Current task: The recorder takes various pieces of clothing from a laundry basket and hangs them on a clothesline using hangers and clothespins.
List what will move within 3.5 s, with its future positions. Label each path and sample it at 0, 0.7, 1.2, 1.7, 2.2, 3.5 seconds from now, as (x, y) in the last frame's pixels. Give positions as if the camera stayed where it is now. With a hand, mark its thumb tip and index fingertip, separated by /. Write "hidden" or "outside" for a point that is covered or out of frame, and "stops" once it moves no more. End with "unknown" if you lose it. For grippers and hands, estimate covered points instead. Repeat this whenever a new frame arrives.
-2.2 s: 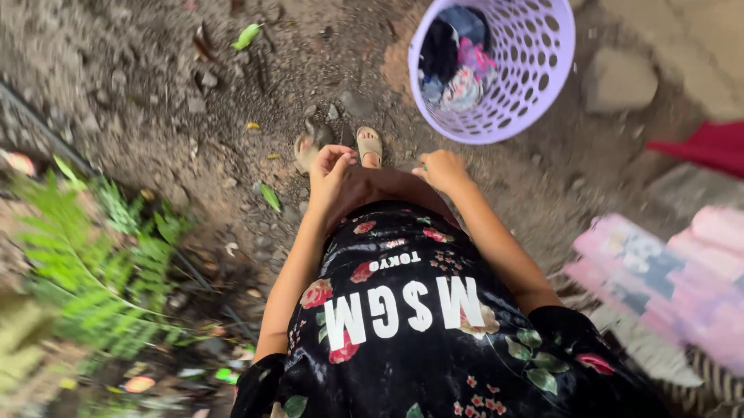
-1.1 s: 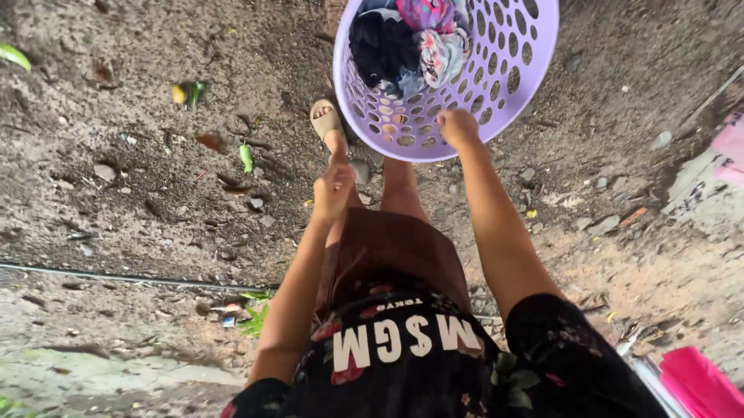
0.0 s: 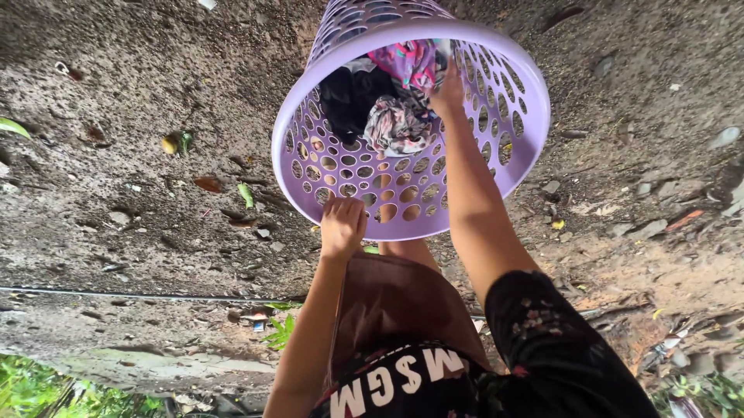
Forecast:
purple plastic laundry basket: (407, 116) (396, 122) (411, 126) (399, 148) stops
grey and white striped tank top: (439, 70) (358, 205) (334, 174) (382, 205) (388, 413) outside
left hand: (362, 210)/(360, 207) (350, 201)/(351, 190) (329, 218)/(331, 210) (337, 292)/(331, 258) outside outside
right hand: (430, 88)/(451, 59) (371, 283)/(363, 273) (432, 118)/(428, 114) (407, 183)/(398, 166) (343, 369)/(359, 358) outside

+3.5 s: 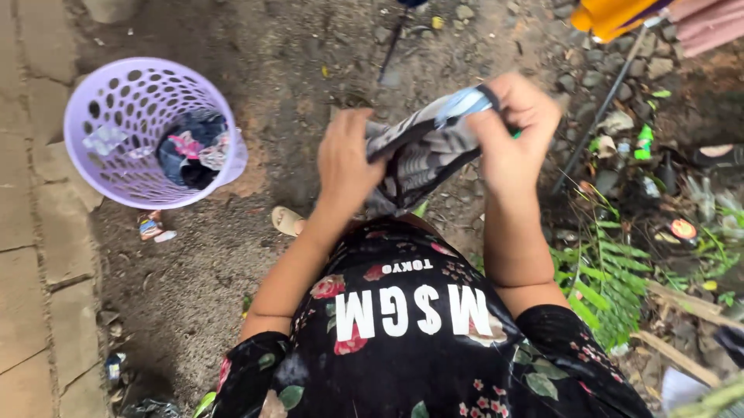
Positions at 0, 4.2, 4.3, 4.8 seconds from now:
grey and white striped tank top: (424, 151) (621, 14) (619, 13) outside
left hand: (383, 153)/(373, 111) outside outside outside
right hand: (470, 108)/(476, 118) outside outside outside

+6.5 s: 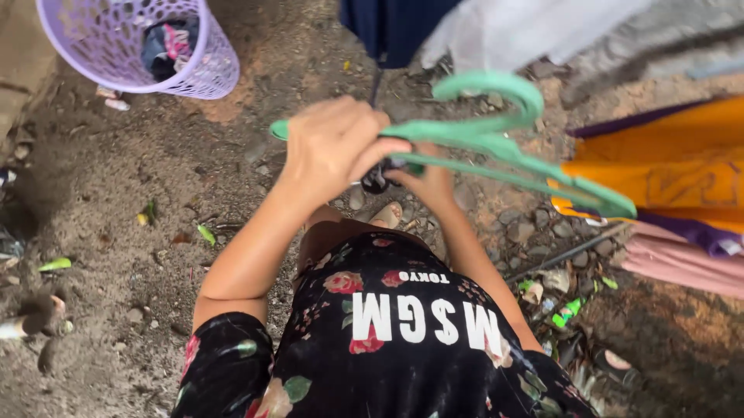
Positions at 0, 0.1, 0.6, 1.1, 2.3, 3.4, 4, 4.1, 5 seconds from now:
grey and white striped tank top: (384, 174) (368, 164) (231, 102) (142, 78) outside outside outside outside outside
green plastic hanger: (459, 145) (433, 137) (186, 121) (80, 56) outside outside outside outside outside
small black garment with white tag: (160, 67) (160, 67) (160, 67) (160, 67) (160, 67) (107, 5) (60, 5) (68, 9) outside
left hand: (407, 147)/(376, 126) (375, 142)/(342, 123) (102, 125)/(60, 122) (44, 96)/(11, 103) (152, 66)/(150, 65) (117, 30)/(132, 39) (84, 20)/(101, 29) (87, 24)/(105, 39) outside
right hand: (389, 172)/(406, 140) (365, 163)/(376, 138) (337, 71)/(337, 71) (207, 43)/(209, 48) outside (159, 10)/outside (152, 3)/outside (153, 4)/outside (147, 13)/outside

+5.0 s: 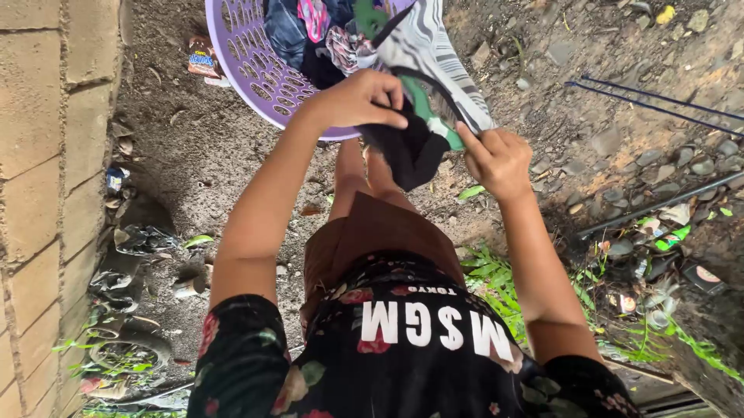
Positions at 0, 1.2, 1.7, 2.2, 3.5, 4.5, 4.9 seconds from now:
grey and white striped tank top: (432, 58) (448, 40) (464, 17) (461, 32) (420, 240) (253, 265) (251, 287)
green plastic hanger: (418, 99) (467, 86) (474, 84) (480, 100) (519, 267) (401, 277) (421, 304)
small black garment with white tag: (407, 142) (443, 80) (445, 76) (451, 88) (494, 284) (358, 294) (355, 329)
small black garment: (322, 67) (330, 72) (330, 98) (330, 87) outside (466, 117) (414, 123)
left hand: (401, 131)/(394, 116) (330, 50)/(325, 38) (335, 94)/(334, 86) (324, 77)/(314, 83) (401, 73)/outside (543, 271)/outside (467, 188)/(529, 170)
right hand: (468, 143)/(455, 123) (459, 133)/(459, 141) (464, 135)/(469, 127) (474, 154)/(483, 154) (557, 279)/(573, 276) (448, 292)/(467, 283) (469, 331)/(501, 329)

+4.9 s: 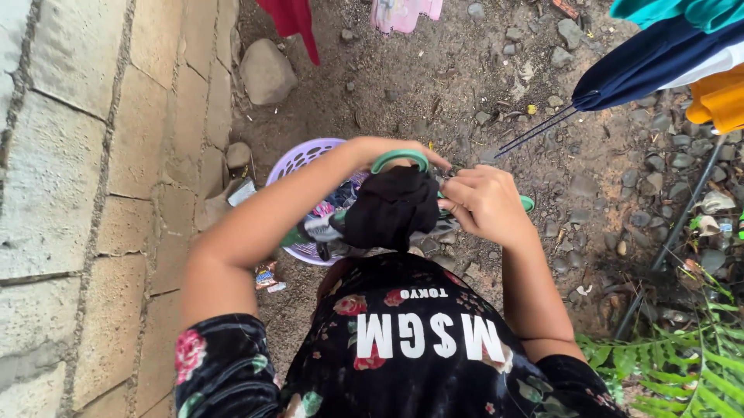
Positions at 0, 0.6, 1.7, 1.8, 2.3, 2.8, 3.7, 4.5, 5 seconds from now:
purple plastic laundry basket: (316, 200) (316, 200) (316, 200) (316, 200) (316, 200) (316, 200) (316, 200) (325, 187) (331, 193)
grey and white striped tank top: (325, 226) (385, 233) (394, 130) (354, 65) outside outside hidden hidden hidden
green plastic hanger: (405, 203) (423, 177) outside outside outside outside hidden hidden hidden
small black garment with white tag: (378, 223) (398, 206) (335, 5) outside outside outside hidden hidden hidden
small black garment: (398, 197) (417, 175) outside outside outside outside hidden hidden hidden
left hand: (420, 181)/(447, 161) (406, 179)/(393, 155) (318, 101)/(269, 35) (294, 95)/(244, 38) (189, 19)/outside outside outside (299, 226)/(288, 221) (309, 247)/(308, 245)
right hand: (436, 205)/(449, 194) (455, 182)/(468, 178) (492, 12)/(493, 34) outside outside outside unknown

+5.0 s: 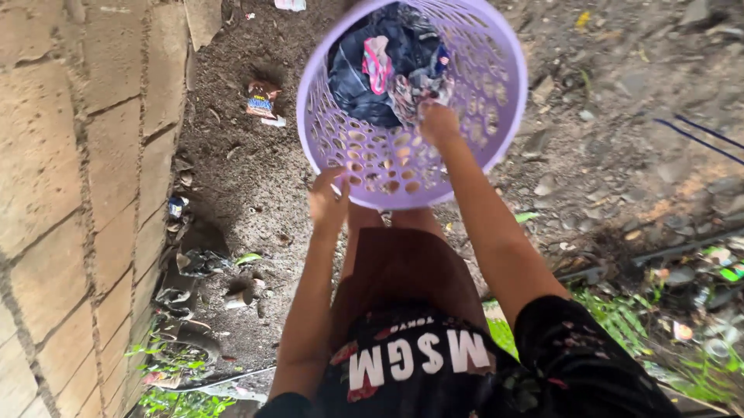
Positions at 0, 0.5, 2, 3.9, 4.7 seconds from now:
purple plastic laundry basket: (412, 99) (419, 97) (433, 67) (433, 67) hidden
blue denim shorts: (366, 70) (366, 70) (381, 170) outside outside
small white floral garment: (418, 95) (436, 99) hidden hidden hidden
left hand: (347, 178)/(347, 171) (357, 161)/(354, 161) (331, 158)/(285, 84) outside outside
right hand: (418, 122)/(420, 112) (387, 92)/(370, 86) (418, 248)/(412, 230) outside outside

